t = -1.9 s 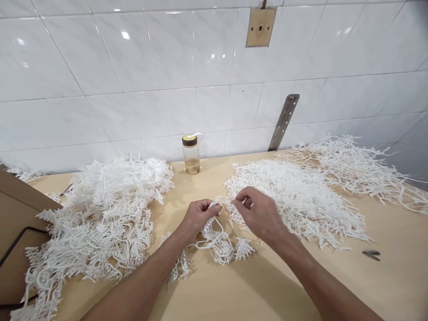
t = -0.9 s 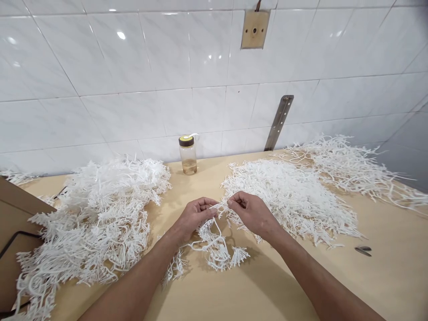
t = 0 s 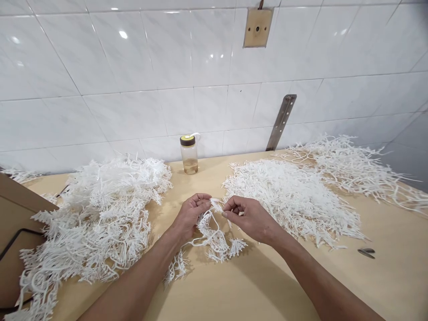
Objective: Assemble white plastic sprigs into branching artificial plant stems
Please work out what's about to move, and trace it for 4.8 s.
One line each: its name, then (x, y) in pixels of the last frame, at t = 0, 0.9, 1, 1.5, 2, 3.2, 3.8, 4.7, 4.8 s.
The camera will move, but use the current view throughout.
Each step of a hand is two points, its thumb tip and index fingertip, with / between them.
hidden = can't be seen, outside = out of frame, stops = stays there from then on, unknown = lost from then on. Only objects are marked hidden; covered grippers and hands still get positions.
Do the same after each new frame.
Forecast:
white plastic branching stem with sprigs: (213, 236) (214, 239) (215, 239) (215, 238) (216, 239) (211, 244) (214, 248) stops
left hand: (214, 203)/(210, 198) (218, 202)/(212, 209) (218, 203)/(212, 210) (218, 207)/(219, 208) (222, 207)/(219, 210) (222, 207)/(214, 218) (226, 216)/(219, 221) (225, 210)/(220, 220) (225, 210)/(220, 220)

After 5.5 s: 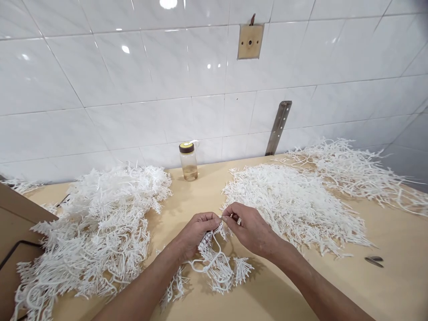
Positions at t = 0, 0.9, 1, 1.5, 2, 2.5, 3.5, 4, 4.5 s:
white plastic branching stem with sprigs: (214, 259) (214, 258) (215, 258) (214, 254) (219, 255) (221, 253) (218, 255) (218, 254) (222, 256)
right hand: (227, 217)/(226, 223) (223, 215)/(223, 224) (222, 216)/(223, 224) (226, 212)/(224, 218) (246, 193)/(243, 196) (225, 215)/(222, 221) (229, 220)/(227, 223) (246, 200)/(245, 202) (230, 213)/(226, 214)

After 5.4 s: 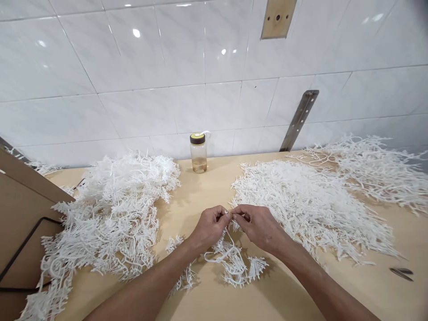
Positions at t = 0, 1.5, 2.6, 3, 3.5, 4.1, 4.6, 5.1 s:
left hand: (235, 213)/(228, 224) (229, 207)/(225, 216) (235, 214)/(232, 222) (234, 212)/(230, 220) (235, 212)/(231, 216) (232, 212)/(233, 219) (236, 216)/(234, 225) (231, 210)/(233, 215)
right hand: (237, 214)/(231, 219) (233, 215)/(230, 217) (257, 199)/(255, 202) (242, 208)/(236, 208) (240, 211)/(240, 218) (237, 213)/(237, 217) (241, 206)/(240, 213) (241, 204)/(238, 201)

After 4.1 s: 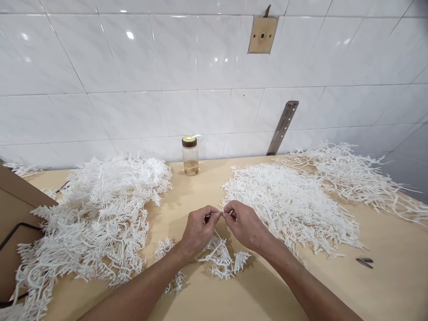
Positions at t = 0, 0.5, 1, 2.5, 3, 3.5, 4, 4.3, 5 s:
white plastic branching stem with sprigs: (217, 251) (216, 256) (217, 252) (220, 261) (213, 240) (210, 238) (211, 231) stops
left hand: (221, 213)/(223, 220) (224, 216)/(223, 225) (220, 211)/(222, 216) (225, 216)/(224, 225) (213, 201)/(214, 207) (213, 202)/(212, 206) (212, 200)/(214, 212) (215, 211)/(211, 211) (213, 208)/(213, 214)
right hand: (226, 213)/(226, 218) (230, 207)/(229, 214) (230, 205)/(227, 203) (248, 193)/(247, 196) (238, 196)/(237, 198) (215, 225)/(217, 230) (222, 214)/(224, 217) stops

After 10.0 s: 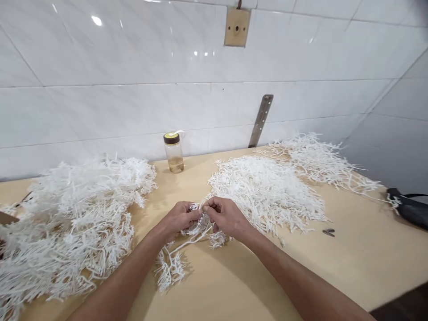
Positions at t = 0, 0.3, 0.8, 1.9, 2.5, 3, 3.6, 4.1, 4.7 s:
white plastic branching stem with sprigs: (195, 234) (198, 232) (197, 227) (196, 224) (201, 222) (196, 227) (199, 226) (201, 227) (205, 220)
left hand: (208, 213)/(196, 219) (209, 211)/(195, 218) (207, 204)/(194, 213) (199, 201)/(194, 213) (202, 199)/(196, 211) (202, 198)/(195, 210) (208, 197)/(199, 209) (213, 195)/(205, 204) (213, 193)/(205, 203)
right hand: (205, 209)/(203, 212) (207, 206)/(203, 212) (206, 204)/(202, 210) (222, 183)/(220, 186) (211, 191)/(207, 193) (206, 202)/(202, 202) (208, 201)/(204, 205) (212, 198)/(209, 203) (219, 192)/(216, 195)

